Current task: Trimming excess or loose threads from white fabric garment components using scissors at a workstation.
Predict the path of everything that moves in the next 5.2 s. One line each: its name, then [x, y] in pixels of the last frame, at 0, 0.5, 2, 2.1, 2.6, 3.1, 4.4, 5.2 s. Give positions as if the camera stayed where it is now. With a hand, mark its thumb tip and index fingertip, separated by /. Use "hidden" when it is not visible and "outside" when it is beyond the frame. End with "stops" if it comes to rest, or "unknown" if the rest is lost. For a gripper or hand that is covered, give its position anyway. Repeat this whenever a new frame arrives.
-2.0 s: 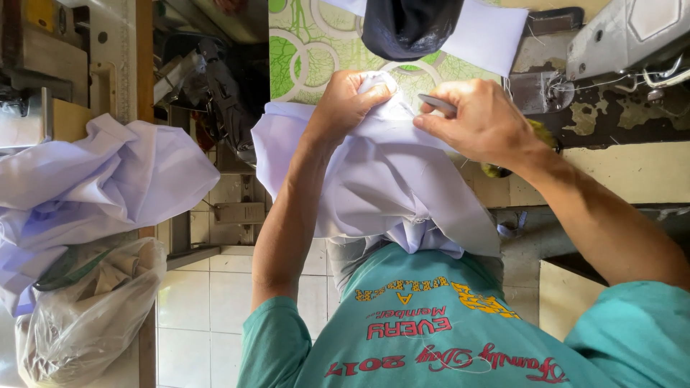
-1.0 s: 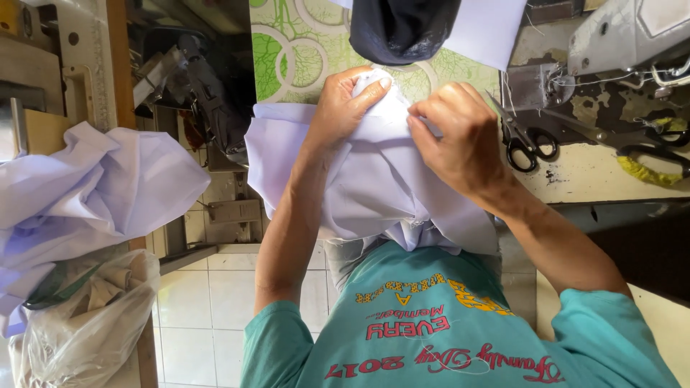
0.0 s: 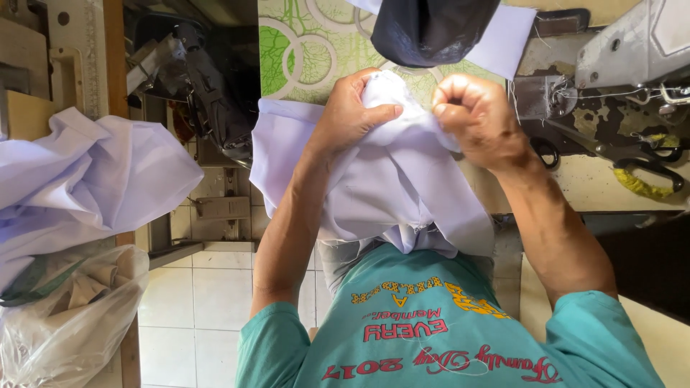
white fabric garment piece with long band: [379, 172] [383, 174] [384, 172] [384, 174] [390, 175] [393, 171] [391, 164] [387, 164]
large scissors with yellow-wrapped handle: [617, 155] [617, 155] [617, 155] [617, 155] [617, 155] [647, 159] [543, 207] [479, 175]
left hand: [400, 109]/[393, 96] [396, 95]/[394, 85] [390, 85]/[389, 80] [384, 84]/[365, 42] [402, 109]/[416, 108] [421, 96]/[423, 93] [426, 80]/[388, 94] [427, 84]/[404, 98]
right hand: [435, 106]/[437, 117] [423, 112]/[429, 109] [426, 144]/[428, 104] [439, 116]/[444, 116] [477, 125]/[489, 110] [563, 138]/[576, 121] [505, 186]/[509, 194] [429, 147]/[449, 128]

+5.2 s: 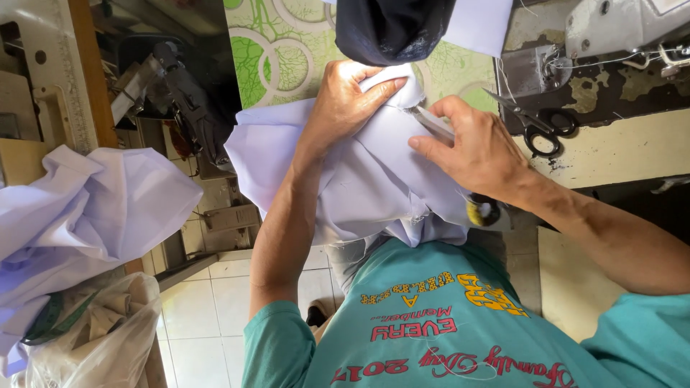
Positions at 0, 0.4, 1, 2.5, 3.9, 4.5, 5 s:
large scissors with yellow-wrapped handle: [469, 167] [487, 156] [488, 155] [484, 154] [514, 201] [471, 185] [477, 174]
left hand: [403, 79]/[381, 97] [396, 99]/[391, 101] [385, 90]/[366, 104] [394, 96]/[364, 100] [376, 78]/[381, 82] [405, 95]/[374, 100] [405, 95]/[388, 103]
right hand: [415, 143]/[435, 119] [417, 132]/[445, 143] [415, 137]/[441, 145] [429, 123]/[425, 137] [426, 204]/[451, 151] [421, 157]/[395, 147] [418, 150]/[404, 146]

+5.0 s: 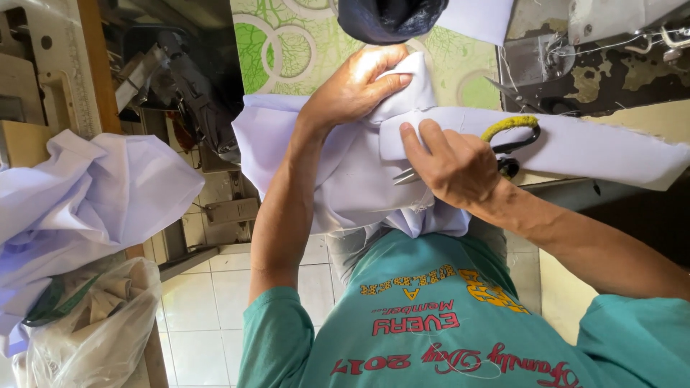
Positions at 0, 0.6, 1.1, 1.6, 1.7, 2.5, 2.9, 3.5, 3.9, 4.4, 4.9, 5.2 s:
white fabric garment piece with long band: [375, 149] [372, 151] [369, 153] [367, 151] [367, 152] [367, 151] [368, 150] [378, 153] [380, 156] [377, 152] [338, 224] [164, 193]
large scissors with yellow-wrapped handle: [480, 151] [478, 148] [481, 159] [462, 167] [462, 165] [463, 164] [464, 164] [501, 161] [500, 164] [512, 170] [499, 241] [348, 206]
left hand: [409, 75]/[392, 84] [390, 104]/[379, 93] [391, 102]/[379, 92] [387, 98]/[382, 91] [387, 98]/[381, 91] [390, 95]/[378, 88] [391, 96]/[379, 86] [411, 107]/[400, 87] [409, 105]/[388, 100] [404, 102]/[392, 104] [291, 214]/[287, 194] [189, 321]/[154, 308]
right hand: [421, 132]/[407, 128] [429, 136]/[408, 127] [420, 129]/[435, 148] [394, 122]/[411, 147] [394, 118]/[410, 144] [396, 113]/[407, 141] [398, 112]/[409, 140] [447, 150]/[422, 138] [434, 145]/[424, 143] [462, 153]/[437, 132] [397, 249]/[376, 217] [172, 295]/[158, 250]

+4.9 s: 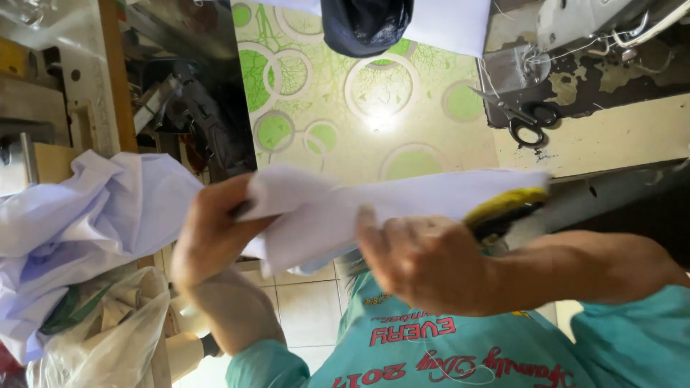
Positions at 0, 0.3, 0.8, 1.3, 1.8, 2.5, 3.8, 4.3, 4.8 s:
white fabric garment piece with long band: [329, 221] [172, 190] [376, 195] [391, 192] [409, 184] [408, 180] [414, 186] stops
large scissors with yellow-wrapped handle: [474, 228] [324, 188] [487, 154] [488, 185] [495, 172] [496, 184] [503, 203] [504, 204] [498, 202]
left hand: [287, 215]/[283, 196] [192, 318]/[161, 305] [359, 190]/[357, 191] [363, 190]/[339, 170] [405, 194]/[394, 204] [400, 200]/[402, 208] stops
right hand: [382, 241]/[361, 212] [172, 261]/[162, 222] [403, 175]/[419, 139] [435, 170]/[457, 179] [433, 175]/[447, 166] [428, 191]/[437, 187] [420, 199]/[444, 207] [425, 203]/[447, 203] [422, 198]/[440, 201]

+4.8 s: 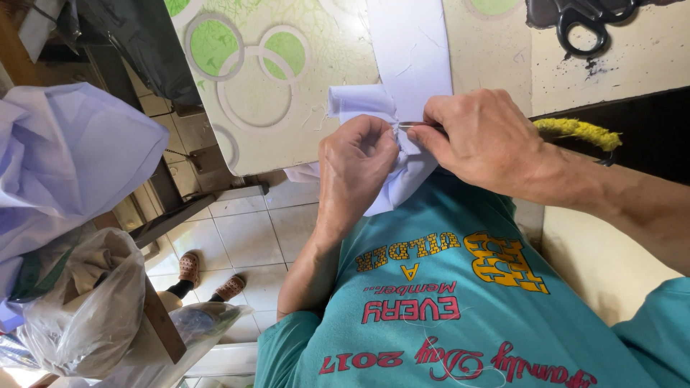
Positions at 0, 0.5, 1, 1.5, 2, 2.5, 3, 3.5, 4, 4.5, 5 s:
large scissors with yellow-wrapped handle: [517, 135] [519, 138] [522, 132] [508, 161] [505, 162] [506, 159] [503, 163] [500, 163] [506, 157] [499, 161] [497, 170]
left hand: [390, 136]/[391, 149] [388, 139]/[390, 150] [388, 133]/[390, 130] [385, 130]/[389, 134] [388, 133]/[391, 137] [384, 137]/[389, 141] [386, 134]/[389, 140] [386, 135]/[389, 142] [384, 131]/[390, 131] stops
right hand: [415, 131]/[439, 134] [413, 129]/[445, 138] [414, 127]/[447, 136] [410, 141]/[440, 158] [409, 136]/[442, 152] [409, 132]/[439, 147] [408, 140]/[436, 159] [407, 131]/[438, 149] [419, 130]/[437, 148] [410, 135]/[427, 154] [410, 128]/[424, 148]

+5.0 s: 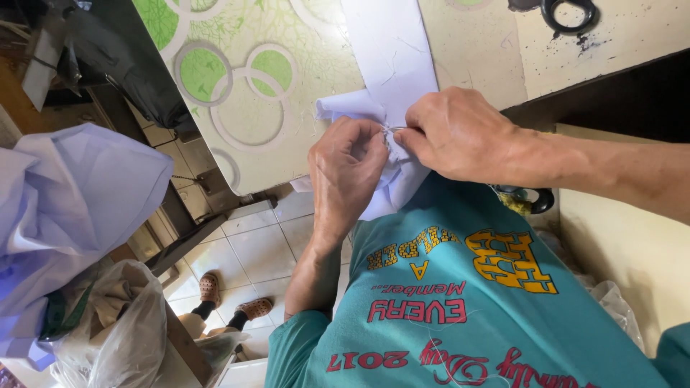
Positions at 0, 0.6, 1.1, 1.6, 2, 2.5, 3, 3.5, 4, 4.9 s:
large scissors with yellow-wrapped handle: [498, 160] [494, 151] [502, 152] [490, 171] [489, 171] [501, 152] [517, 148] [502, 159] [486, 183] [488, 183]
right hand: [404, 128]/[421, 146] [411, 121]/[436, 150] [423, 110]/[426, 126] [410, 140]/[414, 153] [406, 133]/[411, 149] [402, 168]/[424, 146] [447, 133]/[434, 132] [421, 149]/[434, 167] [404, 144]/[426, 167] [407, 134]/[414, 149]

